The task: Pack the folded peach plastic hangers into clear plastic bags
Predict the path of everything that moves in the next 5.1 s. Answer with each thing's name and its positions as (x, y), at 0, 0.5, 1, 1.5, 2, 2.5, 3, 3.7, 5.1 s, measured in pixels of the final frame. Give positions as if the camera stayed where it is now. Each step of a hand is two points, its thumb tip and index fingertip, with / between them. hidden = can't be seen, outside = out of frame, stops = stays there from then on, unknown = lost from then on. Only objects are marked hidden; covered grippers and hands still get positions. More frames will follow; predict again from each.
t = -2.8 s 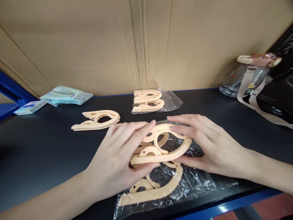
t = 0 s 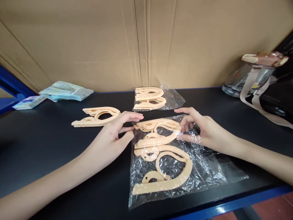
folded peach plastic hanger: (98, 116) (98, 116) (99, 115) (107, 112) (165, 138) (188, 124) (224, 132) (211, 144) (171, 162)
left hand: (137, 128)/(144, 120) (125, 113)/(128, 104) (91, 121)/(100, 100) (110, 114)/(107, 98) (153, 151)/(159, 123) (156, 146)/(159, 117) (148, 140)/(157, 126) stops
right hand: (178, 138)/(173, 113) (185, 128)/(178, 107) (189, 122)/(182, 104) (191, 117)/(185, 101) (181, 161)/(172, 125) (189, 140)/(180, 106) (233, 138)/(207, 118) (229, 150)/(195, 129) (198, 153)/(175, 120)

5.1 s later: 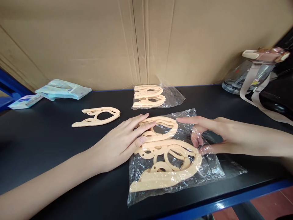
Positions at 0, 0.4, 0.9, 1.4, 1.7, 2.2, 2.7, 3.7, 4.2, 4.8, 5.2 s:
folded peach plastic hanger: (170, 160) (162, 163) (161, 164) (160, 164) (160, 164) (162, 165) (159, 165) (156, 165) (157, 167) (152, 166) (152, 166)
clear plastic bag with hangers: (174, 156) (174, 156) (173, 156) (173, 156) (172, 156) (173, 156) (171, 156) (170, 158) (170, 158) (167, 158) (166, 159)
left hand: (146, 137)/(155, 124) (144, 135)/(155, 123) (145, 140)/(155, 124) (144, 135)/(155, 123) (144, 136)/(155, 122) (146, 135)/(156, 123) (146, 134)/(157, 124) (148, 146)/(158, 127) (148, 145)/(158, 127) (149, 145)/(158, 126) (123, 115)/(124, 92)
right hand: (198, 150)/(174, 118) (190, 151)/(171, 117) (188, 156)/(168, 117) (190, 163)/(167, 115) (192, 173)/(165, 119) (194, 169)/(165, 135) (192, 172)/(163, 139) (188, 157)/(166, 125) (189, 168)/(165, 129) (183, 167)/(163, 128) (189, 131)/(177, 108)

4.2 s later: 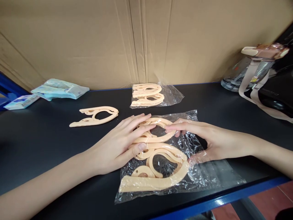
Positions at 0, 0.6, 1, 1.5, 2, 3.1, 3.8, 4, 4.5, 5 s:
folded peach plastic hanger: (96, 116) (96, 116) (96, 116) (97, 115) (98, 113) (165, 143) (216, 120) (226, 129) (211, 135) (202, 133)
left hand: (146, 144)/(156, 126) (147, 144)/(156, 125) (120, 115)/(121, 91) (93, 116)/(97, 102) (95, 116)/(99, 102) (156, 159)/(167, 118) (138, 128)/(145, 115) (139, 128)/(146, 117) stops
right hand: (187, 166)/(163, 128) (181, 166)/(161, 127) (187, 130)/(175, 106) (190, 118)/(181, 100) (192, 114)/(186, 93) (180, 168)/(175, 113) (224, 127)/(204, 96) (238, 134)/(211, 105) (225, 140)/(197, 113) (218, 139)/(190, 114)

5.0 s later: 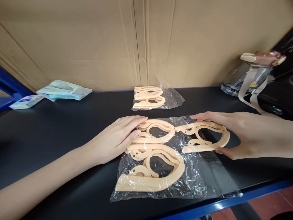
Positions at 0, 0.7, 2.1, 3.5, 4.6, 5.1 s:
folded peach plastic hanger: (152, 166) (152, 166) (152, 166) (152, 166) (152, 166) (154, 158)
folded peach plastic hanger: (202, 136) (180, 140) (153, 142) (152, 135) (153, 141) (155, 129)
clear plastic bag with hangers: (166, 159) (166, 159) (165, 158) (168, 158) (168, 158) (170, 143)
left hand: (140, 130)/(147, 120) (141, 130)/(147, 119) (141, 129)/(147, 118) outside/(179, 161) (140, 135)/(132, 124) (142, 119)/(140, 109)
right hand: (218, 143)/(191, 117) (199, 156)/(178, 118) (176, 149)/(164, 121) (192, 125)/(182, 118) (180, 139)/(176, 134) (182, 131)/(185, 120)

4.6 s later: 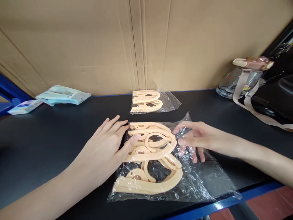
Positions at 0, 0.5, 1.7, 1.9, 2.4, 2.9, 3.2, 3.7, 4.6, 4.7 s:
folded peach plastic hanger: (149, 172) (151, 161) hidden hidden hidden hidden hidden hidden hidden hidden
folded peach plastic hanger: (150, 144) (152, 132) hidden hidden hidden hidden hidden hidden hidden hidden
clear plastic bag with hangers: (166, 161) (167, 146) (158, 98) (156, 98) (155, 97) (158, 98) (153, 96) (148, 97) stops
left hand: (138, 138)/(131, 127) (140, 123)/(138, 113) (146, 93)/(140, 85) (140, 93)/(135, 87) (147, 98)/(152, 93) (163, 101)/(166, 97) (160, 102)/(161, 95) (155, 113)/(160, 99) (156, 117)/(162, 106) (156, 117)/(162, 106)
right hand: (176, 141)/(173, 137) (177, 134)/(180, 123) (166, 95)/(168, 88) (163, 91)/(166, 90) (170, 74)/(164, 81) (173, 87)/(175, 90) (160, 80)/(158, 87) (152, 93)/(144, 92) (149, 93)/(144, 88) (149, 93)/(144, 87)

